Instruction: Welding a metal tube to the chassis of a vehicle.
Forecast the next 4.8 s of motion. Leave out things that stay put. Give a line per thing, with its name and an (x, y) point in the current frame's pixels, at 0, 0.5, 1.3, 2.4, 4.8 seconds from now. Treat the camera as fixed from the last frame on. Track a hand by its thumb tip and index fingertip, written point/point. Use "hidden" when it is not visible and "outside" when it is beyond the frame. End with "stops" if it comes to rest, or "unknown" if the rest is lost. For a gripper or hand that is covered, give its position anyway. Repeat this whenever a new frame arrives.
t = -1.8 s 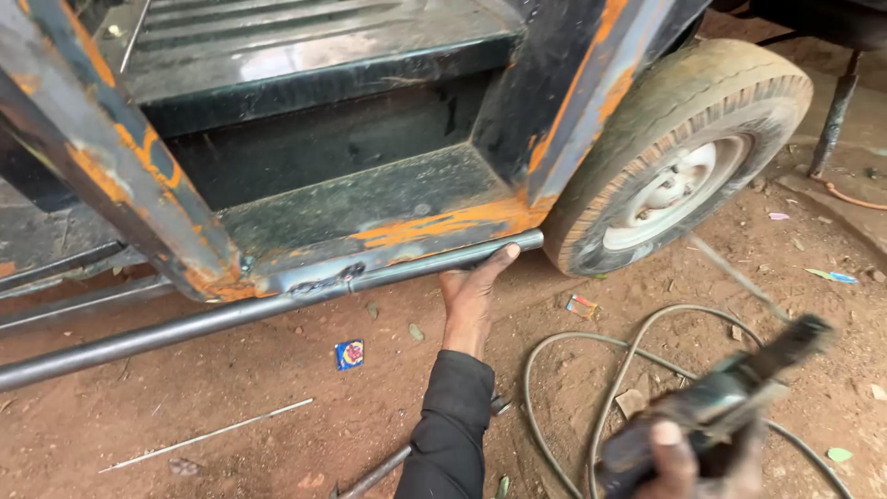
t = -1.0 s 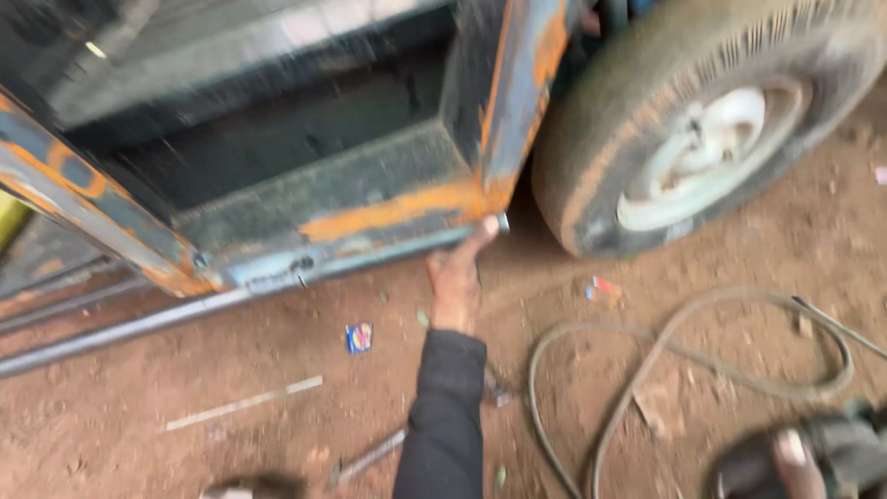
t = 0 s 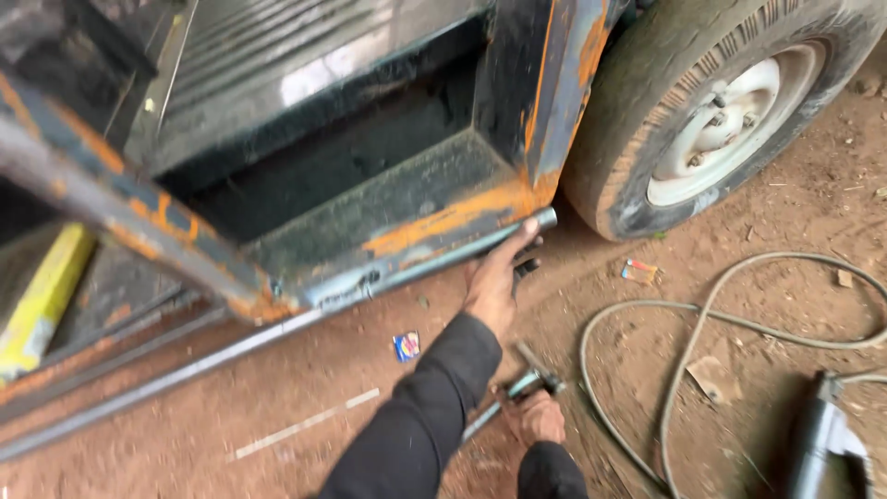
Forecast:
short metal tube: (463, 252) (474, 259) (466, 264) hidden (446, 266)
small hammer with metal handle: (516, 391) (590, 356) (587, 286) (583, 314) (642, 384)
left hand: (530, 228)/(526, 224) (528, 241)/(503, 220) (530, 242)/(497, 215) (556, 235)/(534, 216) (502, 245)/(475, 223)
right hand: (531, 395)/(561, 396) (586, 369)/(564, 384) (583, 308)/(561, 308) (569, 322)/(552, 331) (638, 387)/(618, 392)

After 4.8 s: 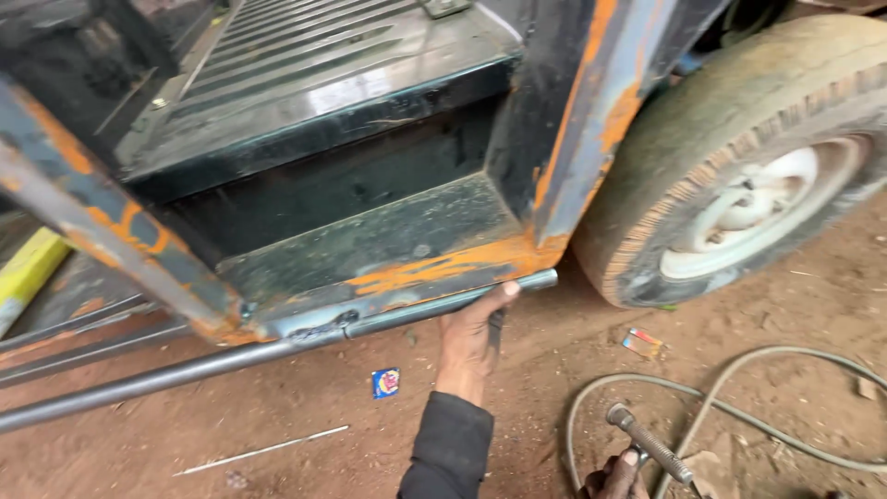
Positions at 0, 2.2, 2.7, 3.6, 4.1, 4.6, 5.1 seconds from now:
short metal tube: (452, 302) (453, 302) (447, 303) (460, 303) (464, 293) (468, 298) (475, 298)
small hammer with metal handle: (640, 455) hidden hidden (520, 493) stops
left hand: (513, 289)/(487, 262) (493, 275)/(484, 267) (483, 274)/(477, 264) (512, 271)/(488, 255) (528, 282)/(505, 263) (525, 284)/(500, 258) (520, 284)/(509, 270)

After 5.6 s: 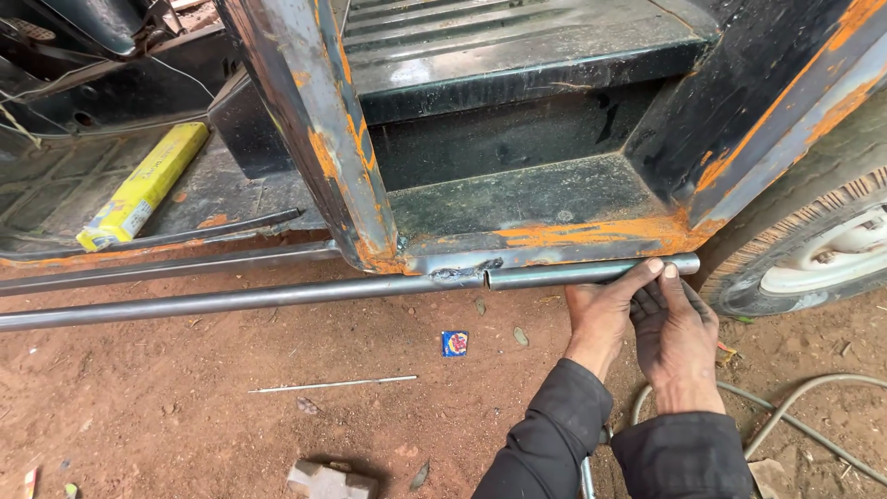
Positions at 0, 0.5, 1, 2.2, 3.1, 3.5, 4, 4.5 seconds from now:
short metal tube: (593, 273) (595, 273) (595, 273) (597, 269) (596, 267) (564, 270) (614, 270) (615, 271)
left hand: (653, 266)/(635, 250) (656, 267)/(639, 251) (653, 269)/(636, 252) (653, 262)/(639, 252) (651, 260)/(633, 248) (627, 262)/(606, 241) (651, 268)/(629, 253) (659, 269)/(651, 259)
right hand: (672, 271)/(658, 264) (674, 273)/(661, 265) (674, 272)/(661, 264) (674, 268)/(659, 261) (674, 268)/(659, 261) (644, 270)/(629, 265) (683, 262)/(676, 265) (691, 260)/(684, 262)

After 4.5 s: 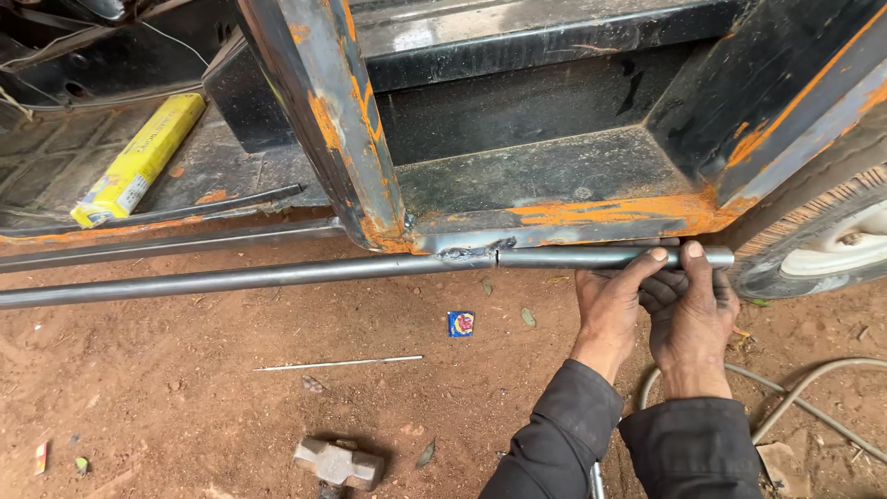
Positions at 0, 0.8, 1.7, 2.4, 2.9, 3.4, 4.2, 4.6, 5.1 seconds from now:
short metal tube: (615, 258) (617, 259) (603, 254) (629, 246) (617, 296) (732, 343) (684, 336) (651, 308) (611, 276)
left hand: (661, 258)/(654, 247) (654, 256)/(646, 252) (643, 250)/(631, 240) (667, 239)/(648, 229) (664, 301)/(646, 292) (773, 364)/(754, 353) (740, 332)/(712, 348) (648, 302)/(632, 289) (593, 269)/(584, 253)
right hand: (695, 249)/(688, 251) (691, 255)/(680, 254) (675, 337)/(661, 327) (662, 456)/(647, 444) (678, 437)/(659, 425) (754, 438)/(779, 416) (733, 364)/(706, 343) (704, 315)/(679, 314) (656, 270)/(637, 273)

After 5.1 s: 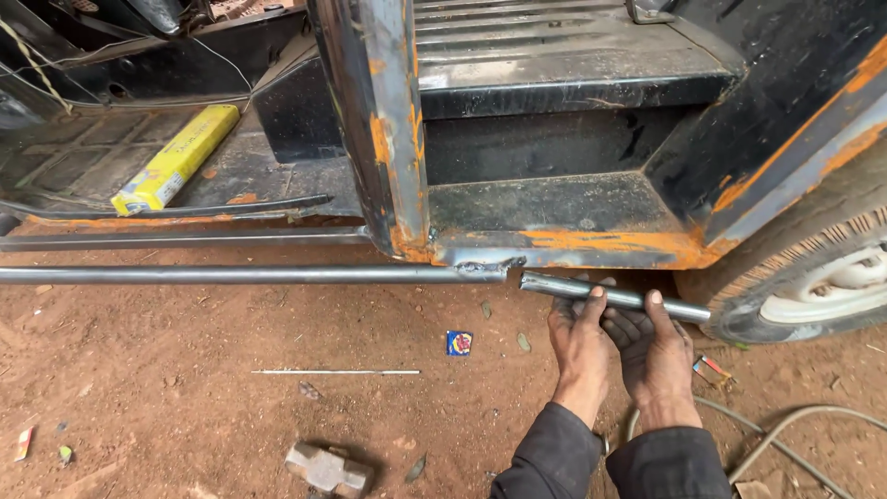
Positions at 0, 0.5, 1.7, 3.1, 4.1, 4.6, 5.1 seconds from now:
short metal tube: (615, 298) (606, 278) (615, 276) (608, 275) (635, 272) (609, 268) (611, 262)
left hand: (600, 290)/(591, 275) (588, 274)/(577, 262) (586, 268)/(583, 267) (625, 271)/(615, 263) (653, 268)/(627, 240) (640, 263)/(611, 236) (643, 259)/(614, 232)
right hand: (658, 296)/(639, 298) (646, 274)/(631, 276) (649, 270)/(640, 269) (641, 269)/(629, 268) (715, 376)/(698, 381) unknown

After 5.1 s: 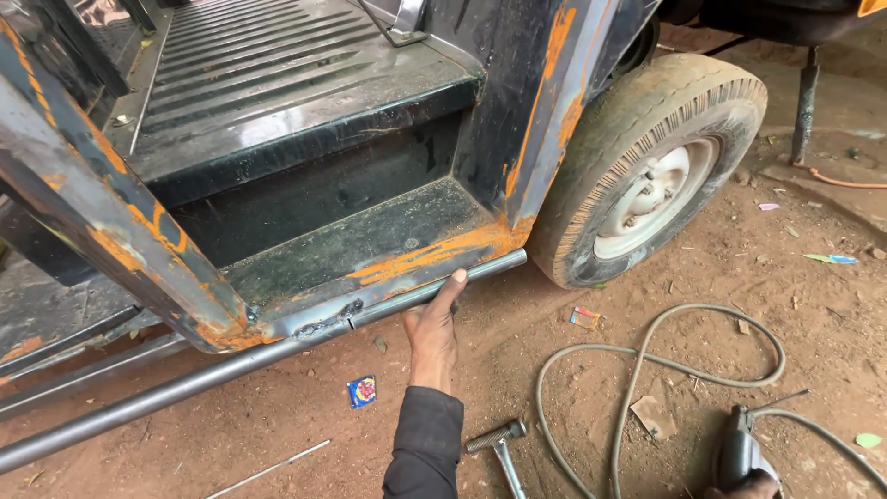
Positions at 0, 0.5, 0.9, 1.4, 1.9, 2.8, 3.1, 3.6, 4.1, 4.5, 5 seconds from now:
short metal tube: (439, 290) (451, 298) (453, 298) (454, 303) (450, 305) (449, 308) (450, 309) (452, 308) (450, 308) (460, 308) (457, 311)
welding electrode holder with rod: (740, 450) (734, 412) outside (571, 413) (553, 397) (539, 396) (540, 397) (543, 392) (584, 407) (591, 402) (572, 397)
left hand: (463, 278)/(434, 259) (466, 290)/(434, 265) (472, 289)/(445, 267) (476, 294)/(446, 269) (472, 296)/(448, 276) (472, 298)/(445, 278) (472, 298)/(445, 276) (476, 297)/(453, 278) (474, 298)/(457, 282) (478, 301)/(456, 286) (479, 301)/(467, 296)
right hand: (726, 476)/(755, 479) (758, 401)/(755, 402) (605, 434)/(596, 410) (490, 428)/(593, 403) (475, 414)/(568, 388) (469, 411)/(566, 385) (467, 413)/(566, 384) (469, 408)/(565, 379) (488, 419)/(588, 396) (491, 415)/(585, 392) (477, 412)/(573, 388)

